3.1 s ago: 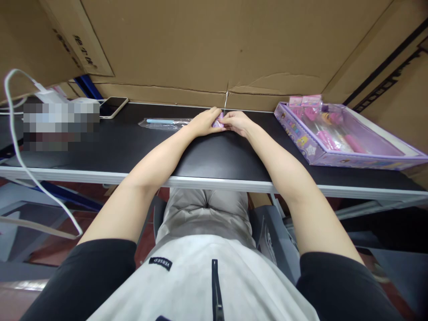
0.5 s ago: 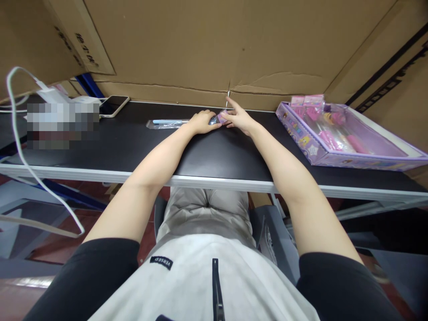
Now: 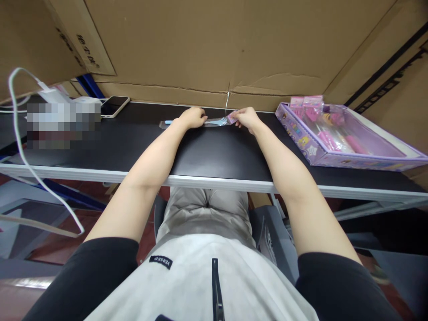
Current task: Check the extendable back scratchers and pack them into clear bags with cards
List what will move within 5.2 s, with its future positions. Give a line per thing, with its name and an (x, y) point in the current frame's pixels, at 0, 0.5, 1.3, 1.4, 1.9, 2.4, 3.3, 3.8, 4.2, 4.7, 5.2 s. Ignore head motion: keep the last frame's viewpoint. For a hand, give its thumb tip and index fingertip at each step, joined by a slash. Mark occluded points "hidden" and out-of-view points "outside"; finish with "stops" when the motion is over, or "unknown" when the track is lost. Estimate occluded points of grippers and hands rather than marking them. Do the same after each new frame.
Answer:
blue extendable back scratcher: (205, 122) (211, 123) (218, 128) (218, 128) (219, 128) (226, 128) (234, 112) (299, 104) (298, 110) (299, 113) (301, 116)
clear bag with pink card: (205, 123) (213, 124) (220, 126) (220, 126) (221, 127) (226, 127) (232, 109) (299, 102) (297, 108) (302, 116) (302, 116)
left hand: (207, 119)/(206, 120) (208, 124)/(208, 119) (217, 125)/(218, 120) (215, 122)/(215, 119) (212, 126)/(212, 124) (211, 126)/(213, 123) (211, 126)/(213, 123) (211, 125)/(213, 123) (212, 125)/(212, 122) (211, 125)/(212, 123) (144, 105)/(130, 98)
right hand: (230, 118)/(230, 117) (245, 117)/(244, 109) (239, 123)/(236, 119) (240, 123)/(236, 119) (216, 126)/(219, 124) (223, 127)/(220, 128) (241, 116)/(235, 111) (282, 98)/(289, 106) (302, 121)/(310, 116) (281, 109)/(287, 99) (255, 122)/(254, 121)

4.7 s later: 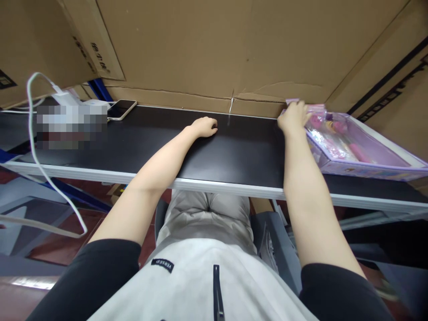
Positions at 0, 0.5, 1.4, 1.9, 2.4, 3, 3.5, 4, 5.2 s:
clear bag with pink card: (293, 102) (293, 102) (293, 102) (293, 102) (293, 102) (293, 102) (293, 102) (300, 117) (297, 114)
left hand: (215, 130)/(216, 127) (151, 109)/(137, 102) (161, 108)/(153, 93) (181, 123)/(180, 118) stops
right hand: (284, 116)/(290, 106) (258, 128)/(257, 127) (256, 127)/(255, 127) (248, 130)/(249, 125) (249, 130)/(249, 126) (249, 130)/(249, 125) (261, 120)/(260, 117) (305, 126)/(313, 119) (300, 127)/(302, 122)

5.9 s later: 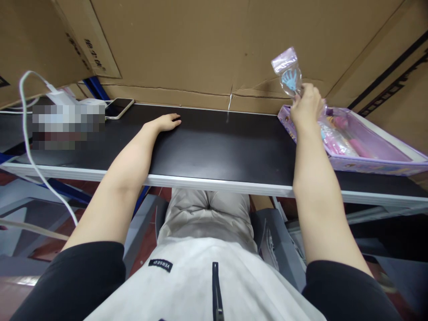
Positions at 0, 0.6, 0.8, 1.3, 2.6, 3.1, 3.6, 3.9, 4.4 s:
blue extendable back scratcher: (297, 96) (243, 128) (247, 133) (245, 136) hidden (224, 128) (220, 129) (214, 121) (211, 123)
clear bag with pink card: (295, 91) (239, 125) (244, 130) (247, 135) hidden (221, 125) (216, 125) (209, 117) (203, 116)
left hand: (179, 121)/(179, 116) (179, 121)/(179, 116) (180, 121)/(179, 116) (180, 121)/(179, 115) (194, 125)/(196, 121) unknown
right hand: (296, 99)/(299, 88) (239, 127)/(235, 120) (240, 130)/(238, 121) (243, 132)/(237, 131) unknown

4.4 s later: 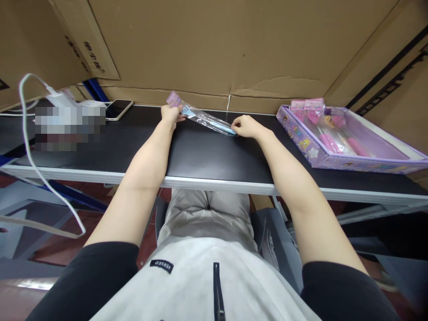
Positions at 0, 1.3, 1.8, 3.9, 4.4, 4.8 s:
blue extendable back scratcher: (210, 123) (213, 120) (220, 121) (255, 104) (257, 104) (251, 105)
clear bag with pink card: (203, 117) (205, 115) (193, 114) (190, 115) (198, 117) (206, 119)
left hand: (185, 106)/(181, 103) (187, 105)/(182, 103) (172, 110)/(172, 105) (165, 111)/(155, 104) unknown
right hand: (233, 130)/(228, 131) (237, 129)/(236, 127) (243, 128)/(242, 128) (273, 67)/(272, 89) (275, 66)/(275, 87) unknown

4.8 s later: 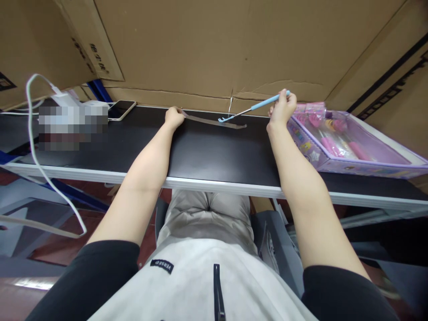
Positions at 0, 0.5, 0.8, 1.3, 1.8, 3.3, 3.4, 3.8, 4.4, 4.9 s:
blue extendable back scratcher: (253, 107) (246, 108) (244, 108) (237, 108) (233, 109) (197, 125) stops
clear bag with pink card: (207, 120) (220, 121) (225, 121) (226, 120) (226, 120) (226, 122) (229, 125) (234, 130) (225, 137) (224, 140)
left hand: (183, 119)/(184, 115) (194, 122)/(191, 115) (199, 125)/(202, 122) (205, 126)/(206, 121) unknown

